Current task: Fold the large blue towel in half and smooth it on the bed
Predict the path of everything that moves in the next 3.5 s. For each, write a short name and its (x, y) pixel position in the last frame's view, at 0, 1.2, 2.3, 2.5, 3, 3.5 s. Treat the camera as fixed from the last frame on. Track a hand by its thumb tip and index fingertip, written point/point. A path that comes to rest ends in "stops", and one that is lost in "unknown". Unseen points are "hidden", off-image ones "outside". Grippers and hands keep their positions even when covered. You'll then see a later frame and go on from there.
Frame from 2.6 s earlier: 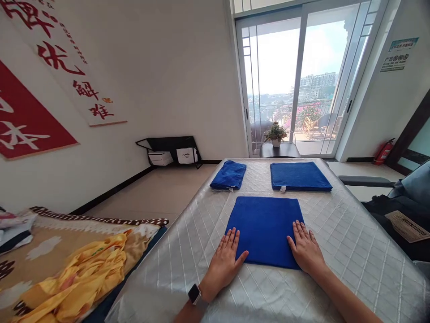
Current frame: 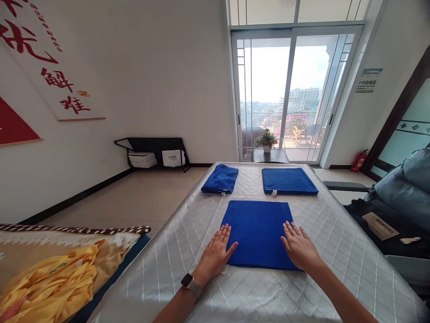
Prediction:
left hand: (236, 246)/(232, 227) (261, 224)/(257, 212) (245, 223)/(243, 211) (243, 221)/(239, 211) (239, 213)/(235, 205) (294, 216)/(291, 207)
right hand: (282, 238)/(283, 226) (280, 227)/(284, 216) (279, 218)/(283, 209) (278, 212)/(281, 204) (279, 213)/(282, 204) (282, 218)/(280, 206)

